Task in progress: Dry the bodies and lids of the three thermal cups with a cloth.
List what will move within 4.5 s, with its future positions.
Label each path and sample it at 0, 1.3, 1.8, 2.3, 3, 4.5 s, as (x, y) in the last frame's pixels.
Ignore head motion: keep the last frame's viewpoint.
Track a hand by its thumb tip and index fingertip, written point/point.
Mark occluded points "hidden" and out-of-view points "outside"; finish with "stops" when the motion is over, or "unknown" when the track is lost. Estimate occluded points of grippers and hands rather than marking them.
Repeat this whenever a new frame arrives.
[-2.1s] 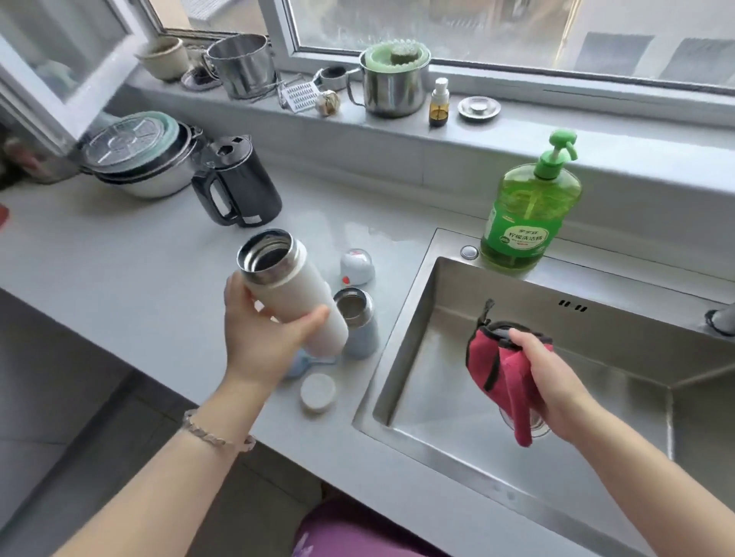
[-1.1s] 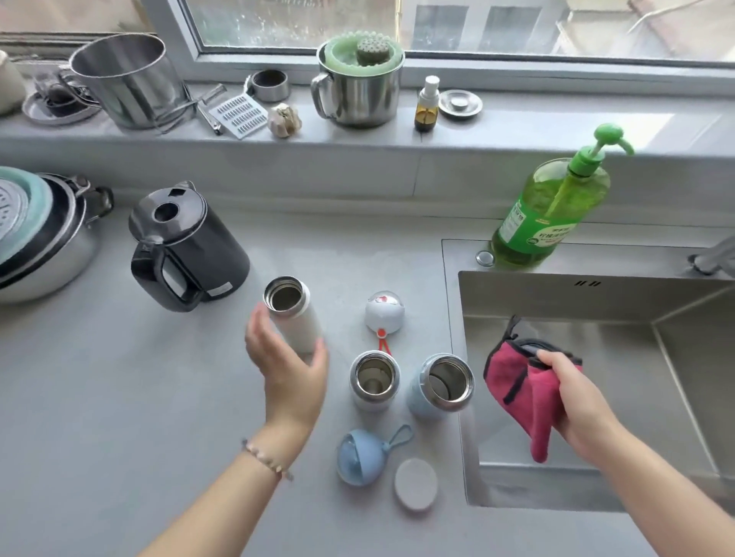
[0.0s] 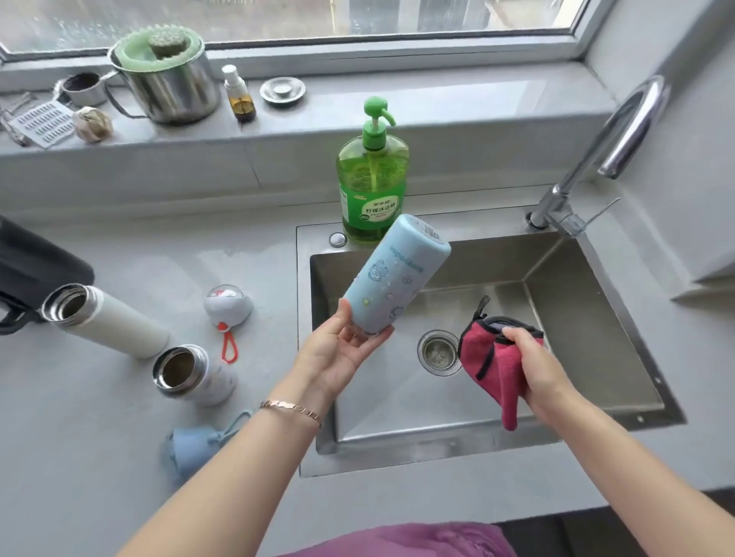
light blue thermos: (394, 276) (313, 367) (367, 402) (323, 368) (331, 383) (342, 403)
red cloth with black trim: (496, 359) (328, 381) (418, 410) (367, 400) (397, 402) (410, 412)
left hand: (349, 300)/(368, 308) (304, 359)/(314, 373) (304, 351)/(321, 360) (288, 344)/(299, 344) (296, 386)/(291, 385) (291, 418)/(291, 395)
right hand: (497, 329)/(486, 334) (307, 432)/(328, 324) (376, 412)/(342, 408) (341, 459)/(341, 349) (378, 436)/(373, 353) (378, 467)/(349, 410)

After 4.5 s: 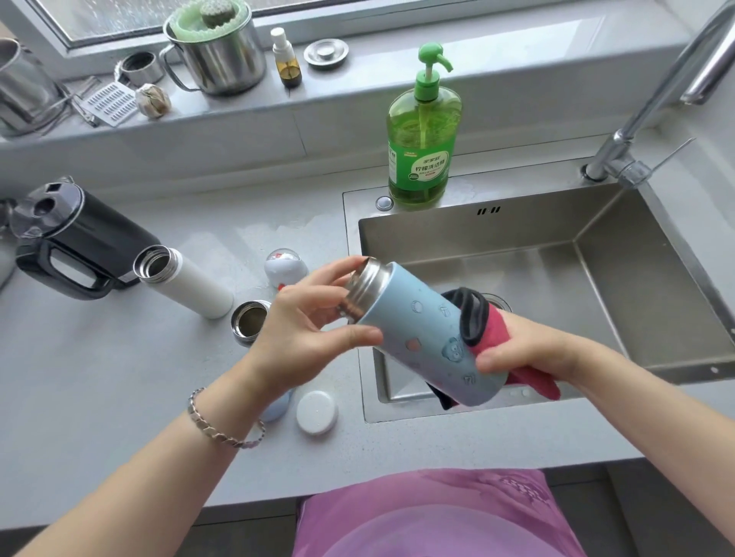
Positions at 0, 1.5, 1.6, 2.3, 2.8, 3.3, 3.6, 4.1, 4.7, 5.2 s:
light blue thermos: (425, 333) (380, 309) (308, 302) (187, 345) stops
short white patterned thermos: (252, 323) (252, 323) (252, 323) (252, 323) (262, 323) (405, 248) (431, 245) (397, 285) (443, 337) (399, 343)
red cloth with black trim: (494, 339) (449, 327) (428, 331) (375, 332) (397, 344) (493, 324) (515, 305) (422, 294) (453, 312) (434, 351)
left hand: (392, 333)/(380, 323) (374, 330)/(352, 338) (324, 326)/(305, 330) (195, 351)/(178, 353) (271, 380)/(260, 356) (361, 256)/(377, 267) (394, 247)/(410, 260) (411, 280)/(405, 302) (418, 311)/(418, 319) (409, 342)/(409, 349)
right hand: (471, 382)/(426, 345) (421, 288)/(418, 306) (408, 298)/(405, 310) (355, 315)/(356, 324) (377, 326)/(378, 335) (473, 303)/(471, 308) (494, 282)/(493, 290) (394, 325)/(406, 258) (436, 351)/(400, 311) (435, 393)/(403, 308)

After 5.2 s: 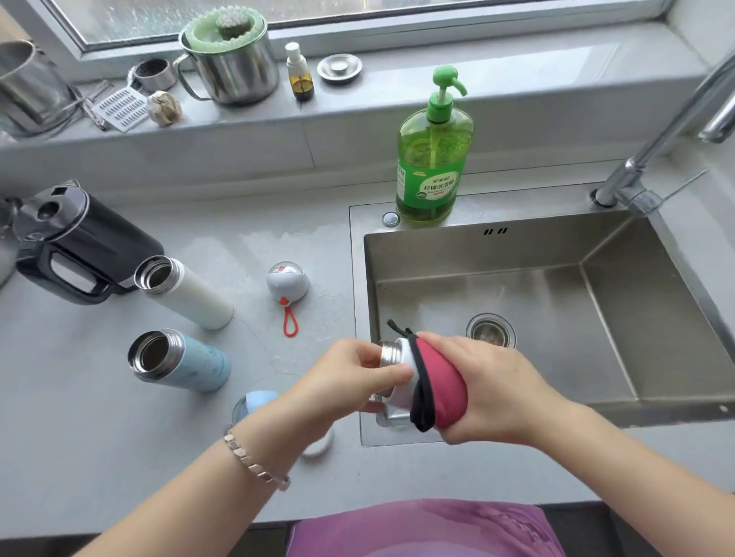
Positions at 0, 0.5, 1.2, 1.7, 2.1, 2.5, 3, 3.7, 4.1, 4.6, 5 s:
short white patterned thermos: (402, 372) (451, 375) (341, 324) (248, 334) stops
red cloth with black trim: (438, 382) (508, 368) (452, 369) (433, 359) (434, 388) (436, 367) (420, 371) (420, 371) (430, 384) (401, 393) (399, 394)
blue domed lid with loop: (255, 408) (255, 408) (255, 408) (255, 408) (259, 415) (298, 385) (391, 385) (383, 341) (376, 367) (221, 419) (221, 413)
left hand: (413, 373)/(412, 379) (412, 377)/(412, 377) (346, 353)/(339, 353) (249, 345)/(242, 341) (273, 434)/(235, 389) (316, 409)/(285, 360) (429, 411)/(392, 318) (419, 360)/(395, 330) (374, 367)/(372, 351) (249, 425)/(203, 409) (249, 426)/(192, 403)
right hand: (437, 428)/(407, 336) (461, 356)/(422, 391) (443, 329)/(433, 348) (422, 334)/(418, 334) (423, 359)/(416, 363) (428, 336)/(416, 341) (401, 334)/(398, 333) (405, 340)/(403, 335) (416, 341)/(406, 354) (401, 348)/(387, 372) (397, 349)/(382, 369)

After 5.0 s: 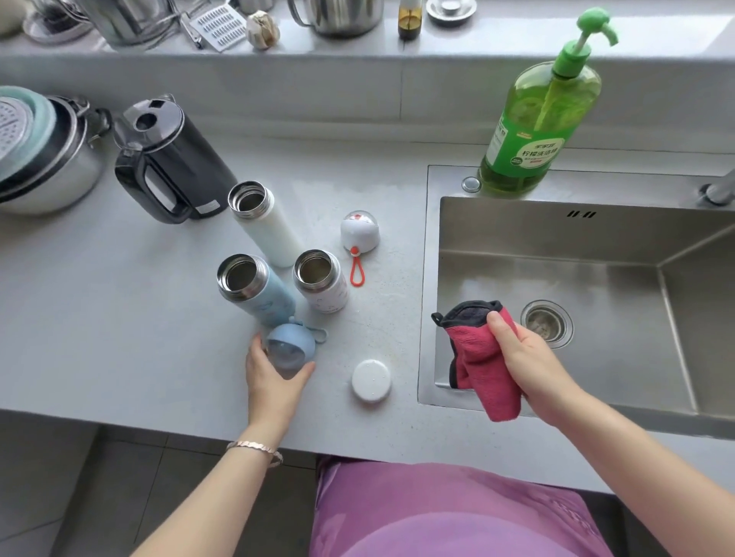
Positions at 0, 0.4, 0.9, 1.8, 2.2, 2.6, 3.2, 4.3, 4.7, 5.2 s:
red cloth with black trim: (482, 356) (500, 359) (499, 338) (535, 334) (511, 319) (519, 346) (492, 369) (522, 283) (533, 273) (561, 331)
flat white round lid: (371, 380) (375, 381) (470, 334) (498, 322) (481, 317) (490, 336) (327, 386) (325, 378) stops
white domed lid with red loop: (359, 231) (359, 231) (359, 231) (359, 231) (359, 231) (359, 231) (359, 231) (384, 217) (497, 249) (531, 284)
left hand: (313, 363)/(261, 332) (388, 390)/(369, 339) (501, 363)/(491, 302) (527, 355)/(500, 299) (513, 350)/(492, 285) (505, 364)/(491, 296) (347, 398)/(319, 367) (396, 229)/(373, 206) (514, 281)/(515, 235) (563, 313)/(539, 258)
right hand: (486, 312)/(467, 328) (521, 309)/(487, 328) (516, 317)/(488, 299) (524, 289)/(500, 305) (478, 324)/(485, 280) (491, 287)/(493, 315) (476, 325)/(480, 348) (532, 244)/(513, 259) (507, 268)/(500, 223) (568, 248)/(520, 274)

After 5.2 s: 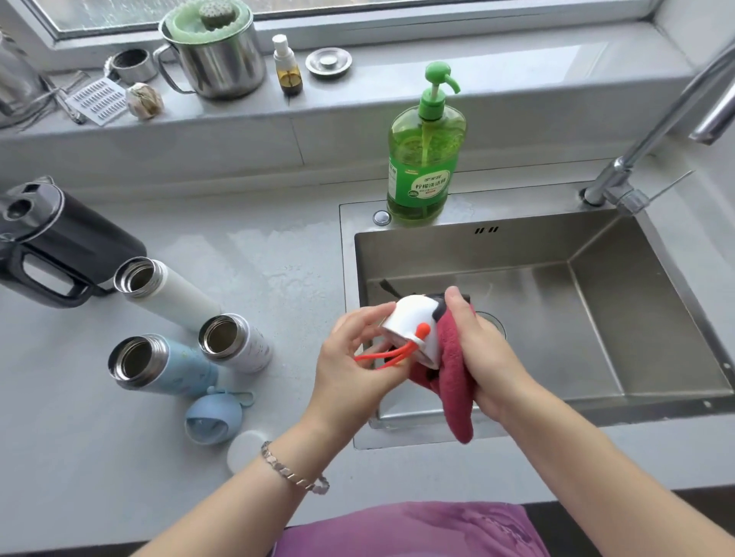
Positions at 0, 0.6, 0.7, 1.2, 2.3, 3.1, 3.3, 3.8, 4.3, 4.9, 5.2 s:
red cloth with black trim: (451, 365) (444, 381) (449, 382) (437, 371) (464, 411) (483, 392) (464, 387) (447, 382) (428, 377) (458, 319) (501, 232)
white domed lid with red loop: (412, 327) (414, 338) (414, 363) (408, 368) (420, 403) (310, 377) (283, 380) (264, 400) stops
left hand: (435, 356)/(410, 304) (431, 377)/(405, 326) (417, 400)/(410, 332) (400, 359)/(415, 369) (425, 437)/(425, 366) (331, 398)/(294, 342) (302, 405)/(279, 351) (268, 432)/(247, 390) (361, 401)/(337, 355) (446, 311)/(442, 300) (490, 221)/(479, 196)
right hand: (442, 285)/(411, 313) (428, 314)/(414, 326) (416, 322)/(407, 334) (404, 378)/(408, 323) (407, 338)/(425, 367) (451, 375)/(461, 342) (433, 367)/(449, 346) (435, 358)/(423, 351) (417, 344)/(413, 348) (488, 316)/(494, 279) (516, 253)/(513, 229)

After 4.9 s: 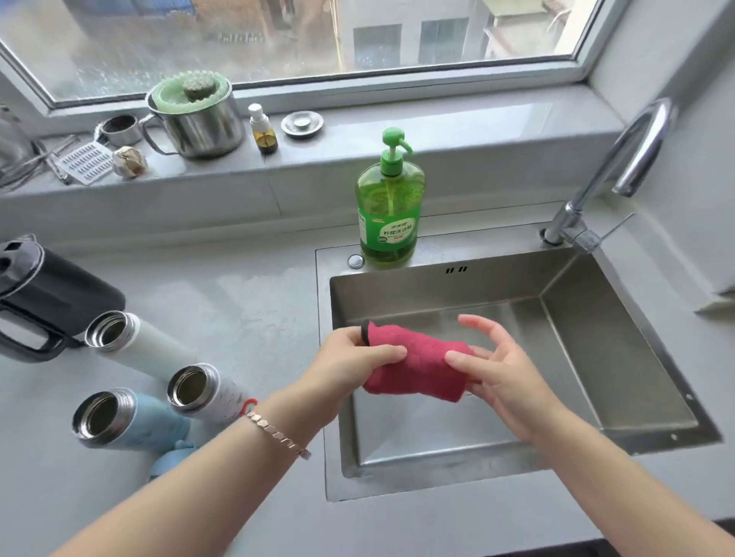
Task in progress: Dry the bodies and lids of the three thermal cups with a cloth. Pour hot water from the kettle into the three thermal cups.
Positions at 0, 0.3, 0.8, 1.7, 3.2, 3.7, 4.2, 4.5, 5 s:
tall plain white thermos: (140, 347) (140, 347) (140, 347) (140, 347) (140, 347) (140, 347) (140, 347) (140, 347) (122, 330)
red cloth with black trim: (417, 363) (457, 276) (447, 85) (452, 136) stops
black electric kettle: (48, 301) (48, 301) (48, 301) (48, 301) (81, 305) (67, 299) (33, 201) (150, 239) (295, 343)
left hand: (403, 356)/(398, 346) (442, 269)/(431, 246) (352, 185)/(358, 183) (224, 276)/(230, 273) outside outside outside (95, 353)/(91, 299) (120, 340)/(95, 307)
right hand: (443, 360)/(448, 323) (468, 298)/(465, 275) (463, 109)/(460, 96) (373, 252)/(367, 252) (25, 301)/(40, 325) outside/(16, 322) outside (28, 216)/(107, 253) (280, 327)/(294, 369)

